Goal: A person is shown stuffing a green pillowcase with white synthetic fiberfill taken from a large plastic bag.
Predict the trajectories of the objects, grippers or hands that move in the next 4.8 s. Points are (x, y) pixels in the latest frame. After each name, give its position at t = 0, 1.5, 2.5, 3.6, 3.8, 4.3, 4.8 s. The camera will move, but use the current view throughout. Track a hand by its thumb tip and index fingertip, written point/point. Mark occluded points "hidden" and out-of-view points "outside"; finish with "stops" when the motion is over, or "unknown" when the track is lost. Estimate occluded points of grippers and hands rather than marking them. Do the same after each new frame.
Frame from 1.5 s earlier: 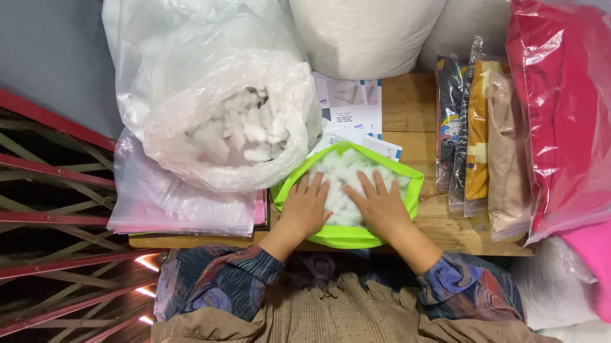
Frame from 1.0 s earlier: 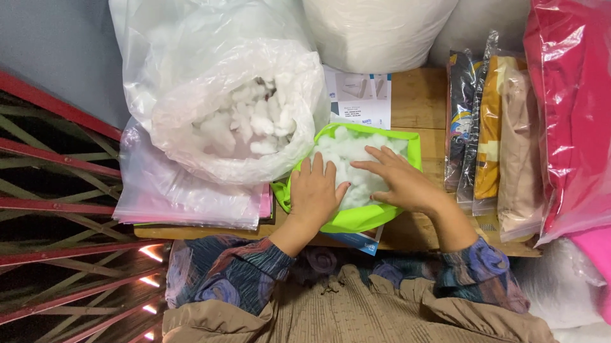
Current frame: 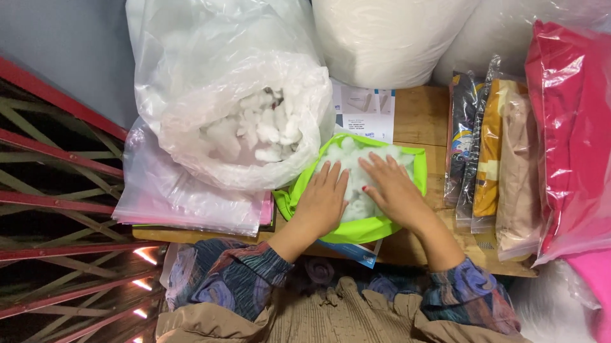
left hand: (346, 202)/(346, 171) (336, 211)/(338, 186) (352, 240)/(353, 232) (338, 192)/(349, 173) (336, 205)/(344, 183) (280, 149)/(279, 134) (252, 148)/(243, 125)
right hand: (365, 190)/(357, 162) (383, 215)/(376, 205) (367, 231)/(385, 235) (367, 182)/(360, 163) (361, 197)/(362, 174) (343, 179)/(337, 160) (262, 159)/(255, 127)

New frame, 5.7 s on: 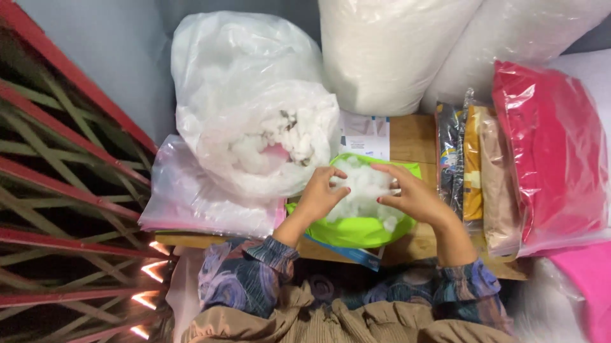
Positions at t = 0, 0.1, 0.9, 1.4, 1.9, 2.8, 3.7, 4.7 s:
handful of white fiberfill: (361, 186) (363, 187) (373, 182) (370, 183) (368, 183) (359, 180) (360, 207) (357, 205)
left hand: (347, 190)/(345, 178) (351, 195)/(347, 180) (346, 169)/(350, 162) (347, 174)/(346, 169) (354, 182)/(352, 170) (359, 171)/(358, 172) (343, 223)/(347, 216) (353, 201)/(355, 199)
right hand: (379, 199)/(371, 164) (382, 196)/(375, 175) (406, 165)/(409, 161) (395, 176)/(399, 166) (382, 181)/(382, 165) (365, 184)/(364, 173) (368, 202)/(365, 196) (365, 215)/(359, 210)

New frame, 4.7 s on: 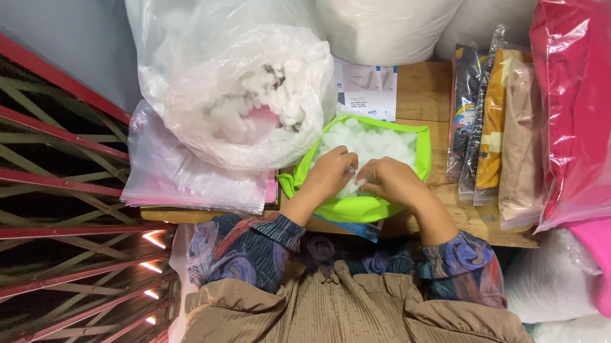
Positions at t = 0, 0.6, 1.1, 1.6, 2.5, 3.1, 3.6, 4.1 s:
left hand: (351, 172)/(352, 170) (351, 190)/(350, 186) (348, 187)/(352, 179) (364, 194)/(362, 159) (369, 199)/(366, 157) (370, 176)/(367, 151) (357, 200)/(361, 177) (358, 202)/(362, 191)
right hand: (363, 189)/(357, 182) (373, 163)/(369, 153) (375, 187)/(366, 159) (368, 175)/(364, 153) (386, 197)/(367, 159) (396, 177)/(383, 142) (386, 182)/(379, 168) (353, 157)/(346, 131)

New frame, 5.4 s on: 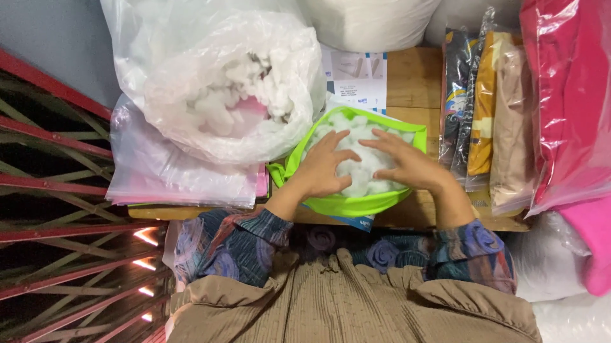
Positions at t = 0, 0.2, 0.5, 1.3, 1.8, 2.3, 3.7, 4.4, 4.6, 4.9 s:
left hand: (351, 181)/(358, 160) (356, 164)/(358, 140) (348, 159)/(349, 142) (297, 158)/(297, 153) (291, 177)/(287, 170) (285, 163)/(285, 155) (354, 179)/(343, 138) (357, 191)/(351, 152) (344, 185)/(343, 155) (364, 171)/(369, 143)
right hand: (373, 175)/(358, 142) (368, 160)/(359, 133) (367, 165)/(355, 139) (346, 173)/(329, 151) (312, 185)/(307, 178) (319, 180)/(305, 171) (348, 142)/(342, 124) (370, 189)/(359, 147) (371, 188)/(359, 151) (418, 138)/(418, 110)

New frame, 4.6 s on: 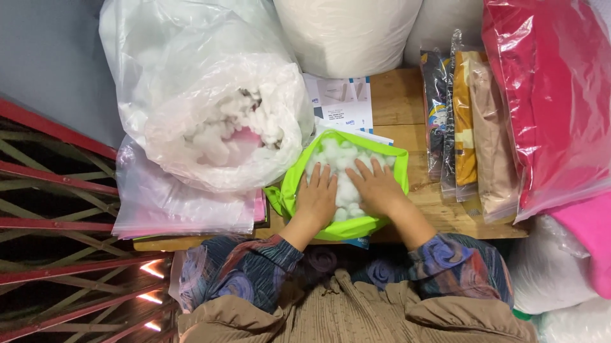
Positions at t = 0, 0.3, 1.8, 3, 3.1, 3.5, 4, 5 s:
left hand: (337, 205)/(334, 176) (353, 191)/(356, 163) (320, 202)/(320, 198) (344, 203)/(336, 169) (343, 198)/(335, 168) (340, 189)/(330, 160) (337, 187)/(330, 159) (318, 180)/(320, 170)
right hand: (364, 206)/(350, 171) (399, 156)/(397, 130) (387, 195)/(386, 180) (341, 187)/(338, 164) (341, 185)/(340, 164) (342, 174)/(345, 149) (355, 185)/(342, 163) (364, 190)/(348, 166)

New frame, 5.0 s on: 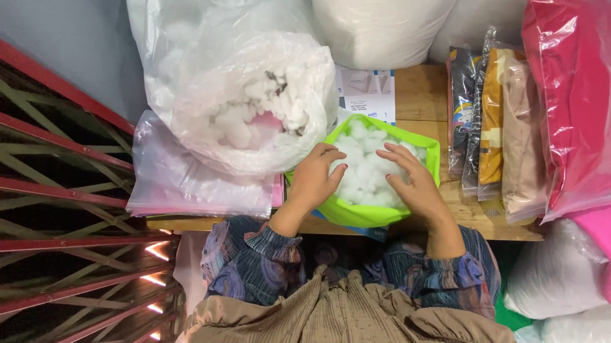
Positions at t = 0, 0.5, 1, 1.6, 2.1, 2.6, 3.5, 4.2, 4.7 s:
left hand: (343, 166)/(344, 157) (356, 194)/(351, 176) (391, 200)/(386, 155) (370, 196)/(368, 172) (366, 178)/(364, 136) (372, 191)/(363, 152) (368, 192)/(368, 156) (333, 156)/(331, 147) (319, 180)/(310, 167)
right hand: (390, 179)/(376, 154) (369, 183)/(365, 162) (403, 132)/(400, 129) (397, 129)/(392, 123) (370, 143)/(363, 130) (375, 168)/(382, 139) (381, 197)/(374, 158) (354, 169)/(352, 146) (327, 180)/(325, 179)

